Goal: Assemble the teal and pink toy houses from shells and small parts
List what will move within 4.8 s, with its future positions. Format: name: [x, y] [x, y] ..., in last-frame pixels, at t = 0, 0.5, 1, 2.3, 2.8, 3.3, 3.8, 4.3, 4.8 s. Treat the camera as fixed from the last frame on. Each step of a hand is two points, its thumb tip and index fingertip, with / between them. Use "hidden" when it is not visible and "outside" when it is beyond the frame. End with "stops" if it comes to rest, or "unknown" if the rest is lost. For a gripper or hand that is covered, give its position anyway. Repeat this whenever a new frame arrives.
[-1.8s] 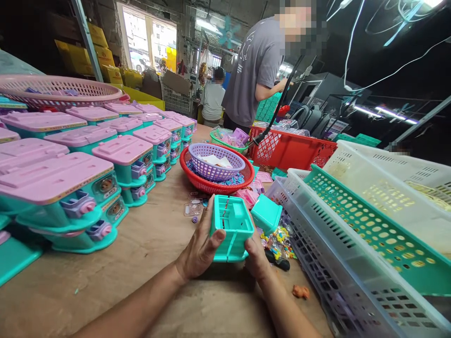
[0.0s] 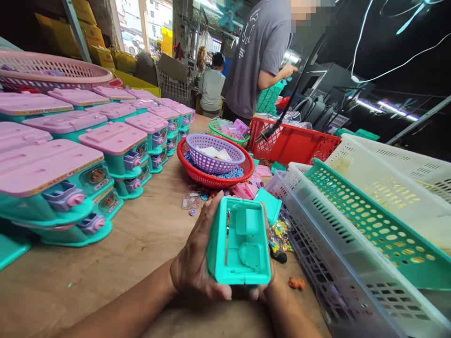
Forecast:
teal toy house shell: hidden [230, 224] [227, 227] [225, 226] [226, 225] [223, 223] [207, 241] [194, 265] [186, 264]

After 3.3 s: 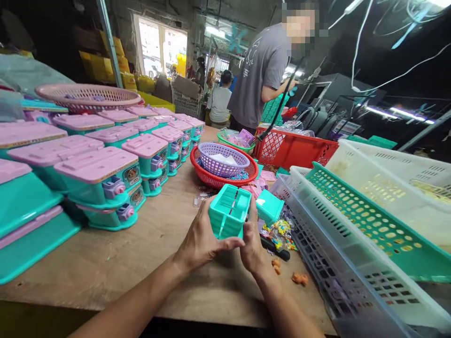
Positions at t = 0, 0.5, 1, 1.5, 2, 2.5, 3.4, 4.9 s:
teal toy house shell: [230, 212] [216, 228] [206, 245] [199, 244] [207, 250] [207, 248] [231, 257] [232, 261]
left hand: [242, 234]/[223, 197] [214, 245]/[213, 209] [209, 263]/[200, 211] [205, 265]/[199, 215] [208, 265]/[196, 220] [210, 261]/[191, 224] [212, 281]/[224, 271] unknown

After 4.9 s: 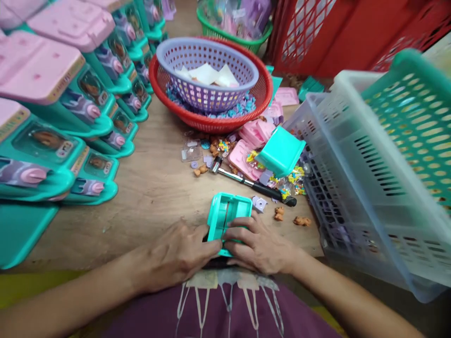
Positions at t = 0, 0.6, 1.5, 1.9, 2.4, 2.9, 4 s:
teal toy house shell: [229, 223] [221, 226] [218, 257] [226, 260] [229, 263] [237, 261] [239, 259]
right hand: [230, 265]/[228, 248] [240, 214]/[235, 205] [235, 216]/[226, 222] [246, 250]/[235, 217] [252, 249]/[243, 233] [259, 242]/[249, 230] [260, 249]/[248, 238]

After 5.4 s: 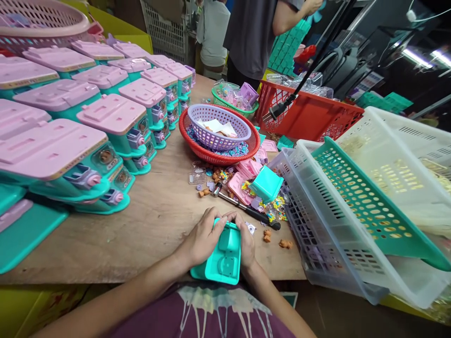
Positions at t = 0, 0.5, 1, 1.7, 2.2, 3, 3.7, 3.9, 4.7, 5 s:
teal toy house shell: [222, 253] [220, 254] [219, 259] [202, 229] [211, 224] [214, 219] [215, 228] [218, 224] [203, 216] [199, 228]
left hand: [225, 216]/[222, 225] [224, 218]/[222, 221] [233, 267]/[218, 223] [213, 232]/[208, 211] unknown
right hand: [237, 218]/[227, 226] [235, 219]/[223, 223] [229, 222]/[219, 209] [176, 249]/[198, 209] [196, 262]/[204, 195] [216, 246]/[219, 189] [220, 234]/[220, 200] [224, 224]/[220, 195] [197, 250]/[220, 188] [200, 245]/[211, 200]

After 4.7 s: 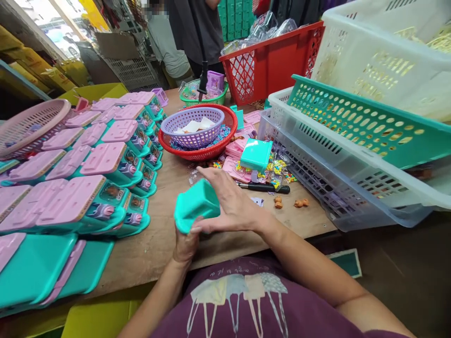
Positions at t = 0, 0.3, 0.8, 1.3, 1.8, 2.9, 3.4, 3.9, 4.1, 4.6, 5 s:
teal toy house shell: [197, 206] [201, 217] [206, 222] [204, 215] [200, 200] [200, 202] [200, 201] [200, 201] [201, 200] [204, 198] [205, 196]
small metal hammer with black handle: [252, 186] [252, 186] [252, 186] [252, 186] [246, 184] [242, 177] [232, 181] [243, 175] [241, 195] [228, 206] [238, 198]
left hand: [204, 216]/[197, 195] [169, 224]/[165, 195] [183, 224]/[195, 208] unknown
right hand: [192, 233]/[196, 177] [208, 230]/[202, 190] [216, 211]/[207, 205] [208, 179]/[209, 178] [247, 184]/[243, 180] [244, 180]/[245, 180] [239, 188]/[231, 178] [251, 195]/[239, 180] [256, 210]/[243, 195] [242, 220]/[227, 205] [251, 212]/[239, 197]

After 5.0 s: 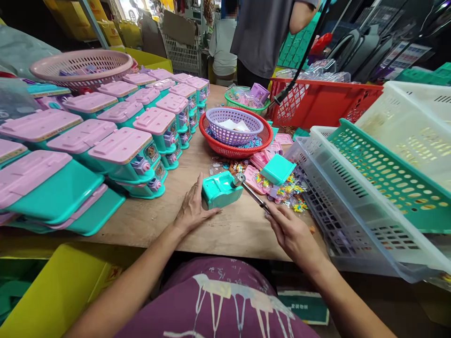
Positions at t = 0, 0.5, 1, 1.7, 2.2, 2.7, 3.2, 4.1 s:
teal toy house shell: [221, 191] [222, 189] [223, 191] [222, 200] [219, 184] stops
small metal hammer with black handle: [261, 203] [239, 212] [232, 192] [267, 225] [254, 217] [268, 220] stops
small lilac plastic block part: [270, 212] [270, 212] [270, 212] [270, 212] [270, 212] [270, 212] [270, 212] [252, 203]
left hand: [220, 209]/[201, 173] [221, 210]/[195, 173] [221, 211]/[197, 173] [218, 213]/[212, 179] [221, 193]/[217, 166] [264, 200]/[268, 199] [273, 195]/[276, 188] [261, 199]/[260, 199]
right hand: [270, 220]/[263, 202] [254, 230]/[246, 213] [240, 201]/[235, 189] [280, 241]/[277, 245] [253, 207]/[252, 209] [286, 203]/[281, 202] [280, 202]/[277, 198] [272, 209]/[268, 203]

